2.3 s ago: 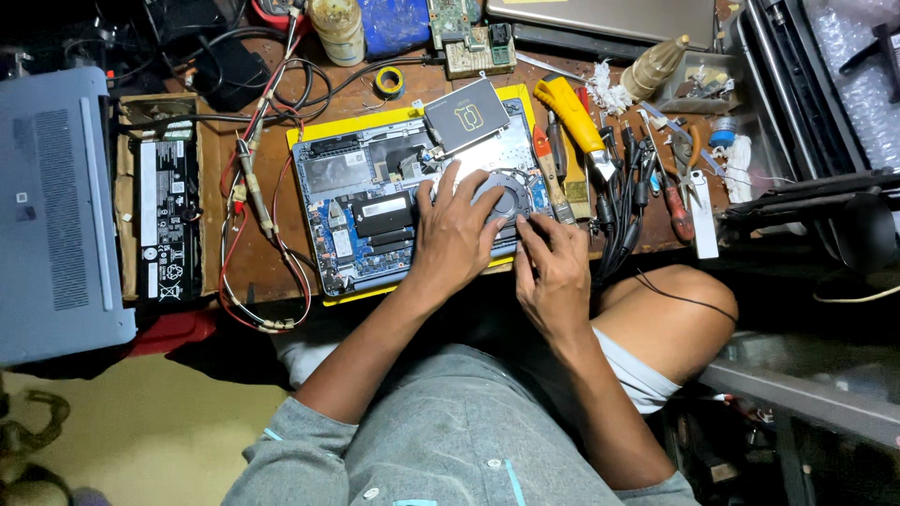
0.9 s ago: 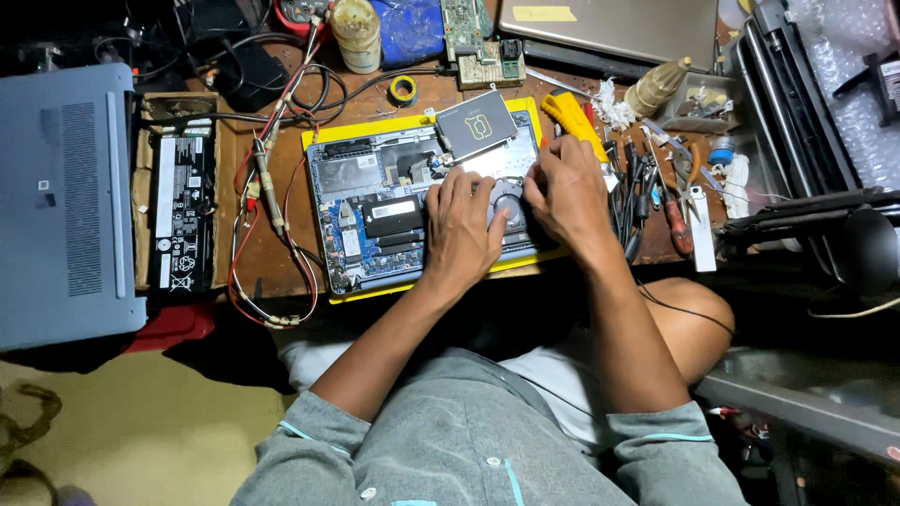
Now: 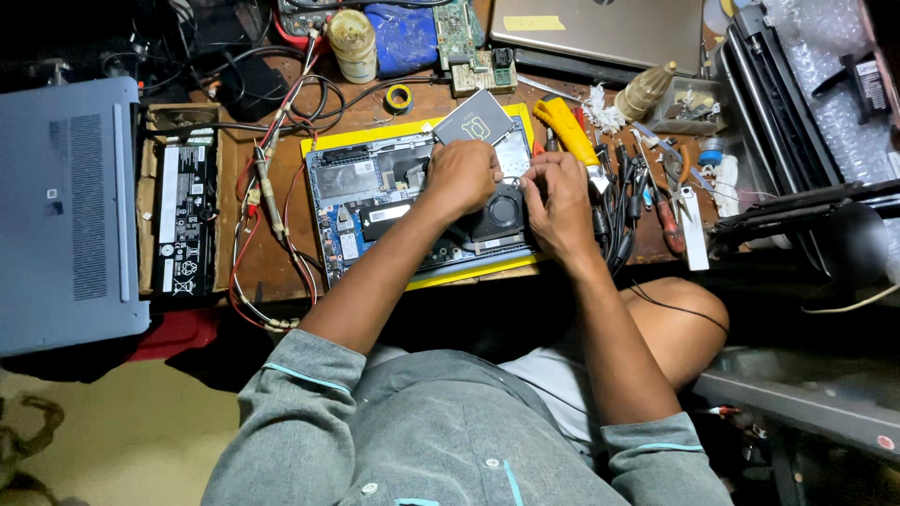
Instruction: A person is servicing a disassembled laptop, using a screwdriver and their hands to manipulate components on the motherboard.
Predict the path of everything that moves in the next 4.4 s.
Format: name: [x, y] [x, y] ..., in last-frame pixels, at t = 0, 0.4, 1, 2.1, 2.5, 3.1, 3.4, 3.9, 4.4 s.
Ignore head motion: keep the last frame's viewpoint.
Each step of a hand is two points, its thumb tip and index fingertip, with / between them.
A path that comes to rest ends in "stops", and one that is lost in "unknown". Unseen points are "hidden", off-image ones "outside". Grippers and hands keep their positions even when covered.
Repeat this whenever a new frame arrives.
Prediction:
thin black and white laptop wire: [515, 179] [517, 177] [514, 179] [505, 174] [500, 173] [498, 175] stops
left hand: [498, 176]/[497, 179] [496, 176]/[494, 181] [493, 182]/[490, 187] [469, 187]/[479, 185] [466, 185]/[478, 183] [461, 177]/[477, 185] [476, 178]/[480, 184] [483, 181]/[485, 183] [483, 180]/[487, 179]
right hand: [524, 180]/[528, 181] [549, 172]/[531, 169] [535, 183]/[525, 175] [521, 176]/[519, 171] [518, 175]/[518, 173] [513, 173]/[511, 169] [507, 178]/[512, 176] [507, 173]/[509, 168] [510, 175]/[503, 173]

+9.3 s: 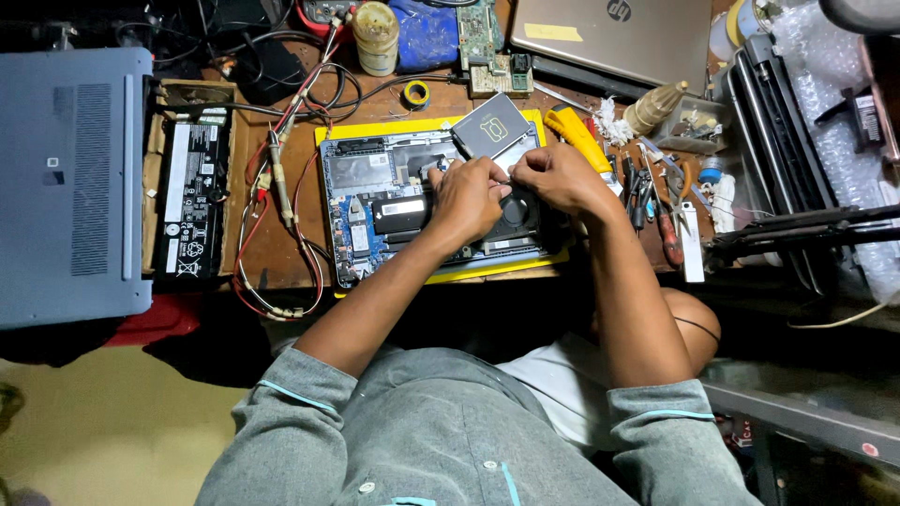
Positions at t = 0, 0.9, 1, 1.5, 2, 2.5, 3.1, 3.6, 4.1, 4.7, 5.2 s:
right hand: [515, 170]/[521, 183] [516, 182]/[519, 186] [517, 181]/[519, 187] [512, 180]/[514, 186] [513, 183]/[522, 188] [515, 185]/[523, 187] [531, 188]/[527, 183] [536, 176]/[531, 168] [522, 178]/[529, 180] [522, 186]/[518, 179] [516, 179]/[516, 181]

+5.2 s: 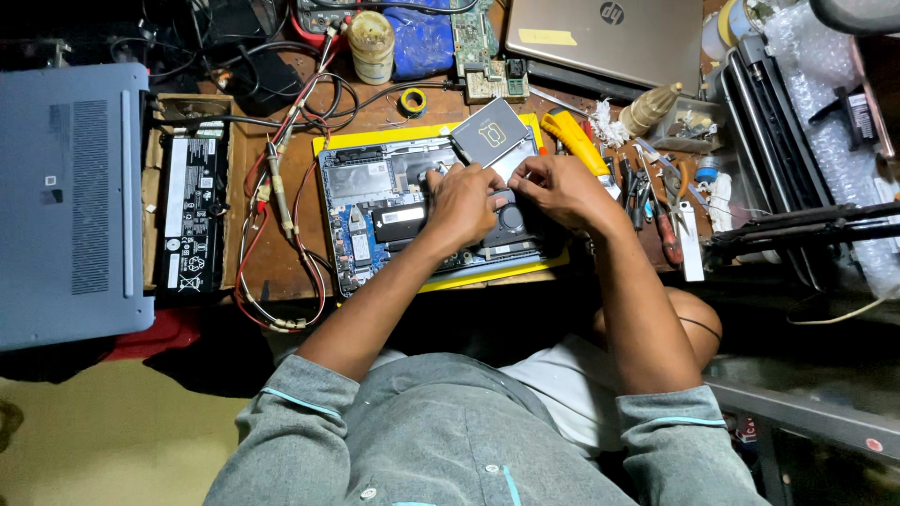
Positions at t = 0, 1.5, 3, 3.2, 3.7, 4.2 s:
thin black and white laptop wire: [508, 188] [509, 190] [518, 188] [516, 189] [517, 191] [537, 189]
right hand: [515, 184]/[515, 185] [515, 187]/[519, 191] [529, 189]/[533, 188] [531, 184]/[526, 185] [528, 188]/[522, 191] [559, 192]/[558, 177]

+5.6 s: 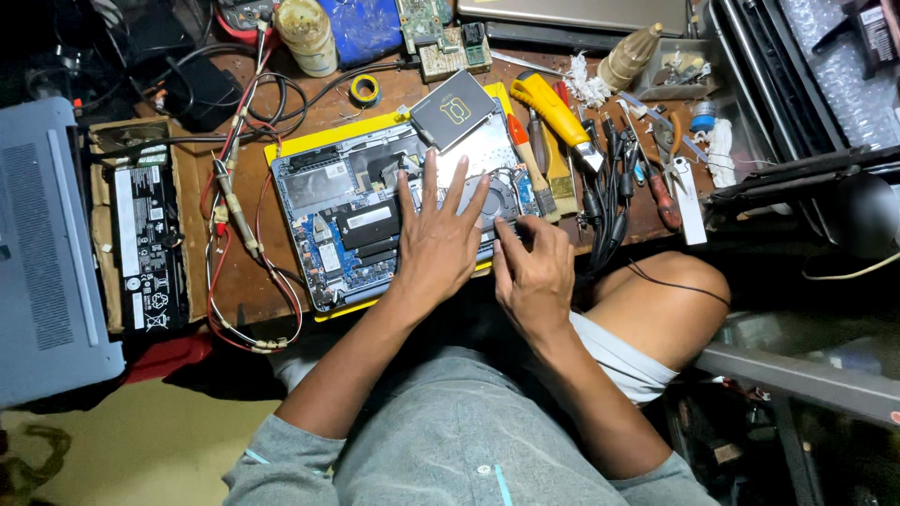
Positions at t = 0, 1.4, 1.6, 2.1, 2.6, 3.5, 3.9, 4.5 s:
left hand: [473, 224]/[487, 181] [471, 231]/[463, 201] [472, 234]/[466, 203] [482, 226]/[472, 183] [518, 179]/[511, 164] [516, 176]/[507, 175] stops
right hand: [500, 242]/[497, 219] [505, 168]/[503, 165] [493, 168]/[493, 167] [505, 169]/[508, 143] [519, 207]/[530, 190] [534, 225]/[532, 212] [535, 216]/[533, 207] [527, 217]/[534, 208]

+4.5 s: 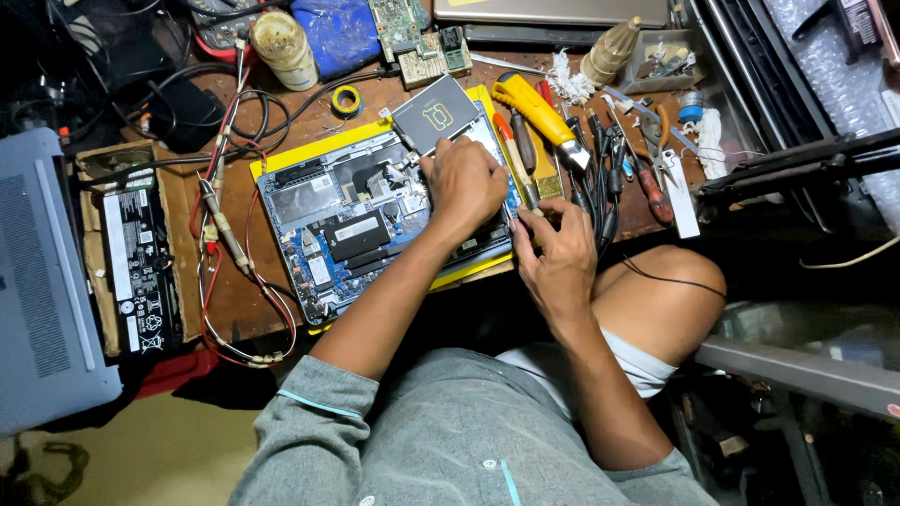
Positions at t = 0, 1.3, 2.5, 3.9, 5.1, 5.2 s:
left hand: [505, 175]/[496, 179] [497, 241]/[495, 198] [485, 243]/[482, 194] [490, 255]/[471, 203] [430, 250]/[409, 217] [430, 254]/[411, 219]
right hand: [514, 222]/[522, 212] [511, 227]/[507, 195] [494, 223]/[495, 179] [481, 181]/[463, 167] [487, 231]/[481, 192] [490, 238]/[482, 196]

